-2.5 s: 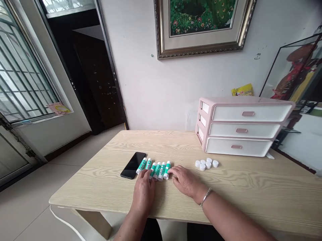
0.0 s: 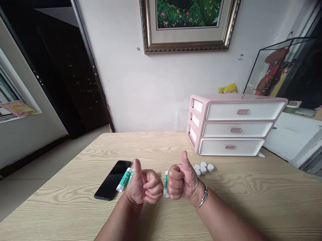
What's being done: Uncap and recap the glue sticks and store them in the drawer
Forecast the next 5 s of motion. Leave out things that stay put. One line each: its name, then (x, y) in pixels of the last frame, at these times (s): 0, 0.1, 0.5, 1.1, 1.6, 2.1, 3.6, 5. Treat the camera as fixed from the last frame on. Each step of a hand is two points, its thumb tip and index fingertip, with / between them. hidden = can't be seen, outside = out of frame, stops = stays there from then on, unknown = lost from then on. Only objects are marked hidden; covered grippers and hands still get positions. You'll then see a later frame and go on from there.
left hand: (134, 158)/(143, 185) (134, 158)/(143, 186) (134, 157)/(144, 185) (136, 157)/(145, 185) (136, 159)/(145, 187) (137, 159)/(145, 187) (137, 159)/(144, 189) (140, 160)/(146, 190)
right hand: (183, 150)/(183, 176) (184, 150)/(183, 177) (187, 150)/(185, 176) (186, 150)/(185, 175) (189, 150)/(187, 175) (189, 153)/(186, 180) stops

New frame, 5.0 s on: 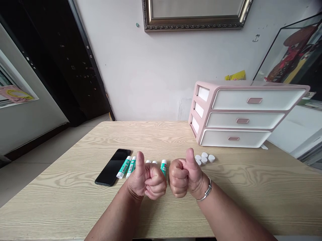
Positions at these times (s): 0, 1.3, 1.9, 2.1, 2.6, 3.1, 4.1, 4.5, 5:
green and white glue stick: (164, 169) (164, 169) (167, 166) (169, 163) (170, 161) (170, 161) (171, 163) stops
white glue stick cap: hidden hidden (196, 161) (197, 162) (193, 155) (180, 155) (180, 156) (178, 158) (176, 158)
left hand: (139, 150)/(145, 180) (168, 170)/(162, 169) (168, 166)/(165, 167) (170, 163)/(167, 165) (174, 162)/(173, 161) (174, 161)/(172, 162) (175, 163)/(176, 166) stops
right hand: (190, 145)/(186, 172) (198, 158)/(199, 160) (195, 164)/(197, 162) (195, 164)/(197, 162) (191, 153)/(192, 153) (183, 150)/(178, 150) (185, 154)/(179, 151) (182, 157)/(176, 152) (179, 161)/(174, 152)

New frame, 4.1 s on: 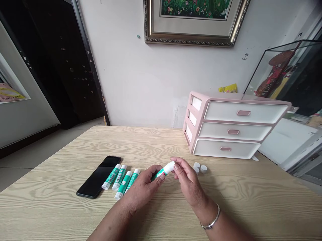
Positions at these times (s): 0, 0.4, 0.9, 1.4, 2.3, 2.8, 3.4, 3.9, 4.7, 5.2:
green and white glue stick: (160, 174) (161, 175) (162, 175) (155, 181) (148, 184) (156, 176) (165, 184) (168, 196) stops
green and white glue stick: hidden hidden (145, 175) (145, 175) (145, 175) (145, 175) (145, 175) (147, 178) (155, 174) (160, 175)
white glue stick cap: (171, 166) (169, 168) (168, 169) (160, 172) (151, 176) (160, 169) (171, 179) (174, 185) stops
white glue stick cap: (183, 171) (183, 171) (183, 171) (183, 171) (183, 171) (183, 171) (181, 171) (174, 170) (170, 167) (168, 166)
left hand: (165, 174)/(166, 176) (167, 175)/(168, 174) (166, 176)/(168, 175) (157, 165)/(159, 183) (151, 168)/(151, 186) (159, 167)/(157, 180) (165, 187)/(165, 184) (151, 174)/(147, 176) (159, 174)/(157, 172) (165, 176)/(165, 172)
right hand: (175, 164)/(170, 161) (173, 167)/(168, 161) (169, 171)/(165, 161) (175, 169)/(172, 158) (186, 160)/(181, 157) (185, 160)/(182, 157) (184, 173)/(179, 169) (175, 170)/(171, 165) (171, 169)/(168, 162) (171, 166)/(167, 160)

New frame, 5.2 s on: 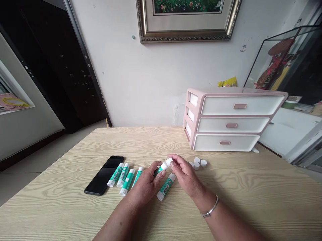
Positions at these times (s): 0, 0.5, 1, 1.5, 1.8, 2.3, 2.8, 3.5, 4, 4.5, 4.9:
green and white glue stick: (160, 170) (160, 172) (160, 173) (155, 171) (148, 175) (146, 177) (151, 173) (159, 176) (170, 191) stops
green and white glue stick: (138, 177) (138, 177) (138, 177) (138, 177) (138, 177) (138, 177) (138, 177) (138, 177) (138, 177) (143, 171) (153, 167)
white glue stick cap: (169, 162) (167, 164) (164, 167) (159, 164) (151, 164) (148, 168) (154, 162) (164, 170) (175, 179) stops
white glue stick cap: (192, 165) (192, 165) (192, 165) (192, 165) hidden hidden hidden (188, 163) (182, 163) (170, 166) (167, 163)
left hand: (166, 171)/(166, 168) (167, 173)/(168, 172) (168, 174)/(168, 174) (158, 164)/(159, 177) (149, 158)/(150, 178) (147, 161)/(148, 179) (153, 159)/(154, 172) (163, 175)/(162, 172) (142, 169)/(138, 168) (143, 170)/(141, 170) (157, 166)/(156, 161)
right hand: (171, 161)/(167, 156) (170, 165)/(165, 156) (167, 169)/(162, 158) (172, 164)/(168, 155) (173, 161)/(168, 159) (173, 160)/(168, 160) (182, 156)/(178, 153) (190, 166)/(186, 162) (181, 163)/(177, 158) (171, 166)/(167, 162) (169, 164)/(166, 157)

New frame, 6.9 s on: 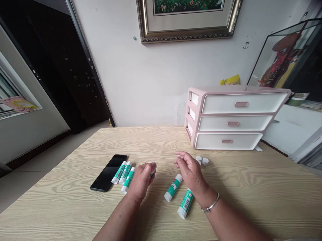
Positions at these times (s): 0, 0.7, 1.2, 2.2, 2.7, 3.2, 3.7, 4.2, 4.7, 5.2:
green and white glue stick: (152, 173) (161, 174) (172, 190) stops
green and white glue stick: (128, 180) (128, 180) (135, 179) (147, 176) (152, 169) (153, 172) (158, 171) (160, 172) (152, 170) (150, 174)
white glue stick cap: (154, 167) (166, 171) (177, 180) stops
white glue stick cap: (199, 163) (199, 163) (195, 163) (188, 164) (183, 164) (179, 167) (170, 160) (165, 166) (156, 166) (151, 167)
left hand: (154, 162)/(151, 179) (164, 175)/(162, 174) unknown
right hand: (180, 157)/(176, 153) (197, 161)/(195, 158) (199, 161)/(195, 156) (189, 166)/(188, 162) (186, 167)/(180, 162) (179, 169)/(174, 163) (172, 161)/(170, 156) (168, 167)/(165, 161) (171, 165)/(170, 158) (182, 155)/(181, 153)

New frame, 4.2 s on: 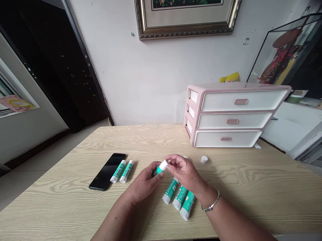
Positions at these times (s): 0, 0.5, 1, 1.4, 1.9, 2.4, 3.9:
green and white glue stick: (158, 171) (151, 169) (149, 172) (156, 170) (163, 177) (165, 186) (165, 186)
green and white glue stick: (127, 171) (127, 171) (127, 171) (127, 171) (127, 171) hidden (158, 169)
white glue stick cap: (164, 165) (155, 165) (150, 166) (161, 165) (168, 173) (171, 178) (171, 178)
white glue stick cap: hidden hidden hidden (184, 160) (184, 160) (183, 160) (163, 164)
left hand: (164, 173)/(166, 168) (159, 162)/(155, 177) (151, 163)/(149, 179) (160, 169)/(158, 173) (166, 175)/(166, 174) (134, 165)/(131, 158) (164, 171)/(167, 169)
right hand: (167, 165)/(164, 160) (170, 164)/(169, 156) (182, 153)/(180, 151) (187, 156)/(185, 151) (184, 161)/(181, 155) (184, 160)/(179, 155) (164, 167)/(159, 158)

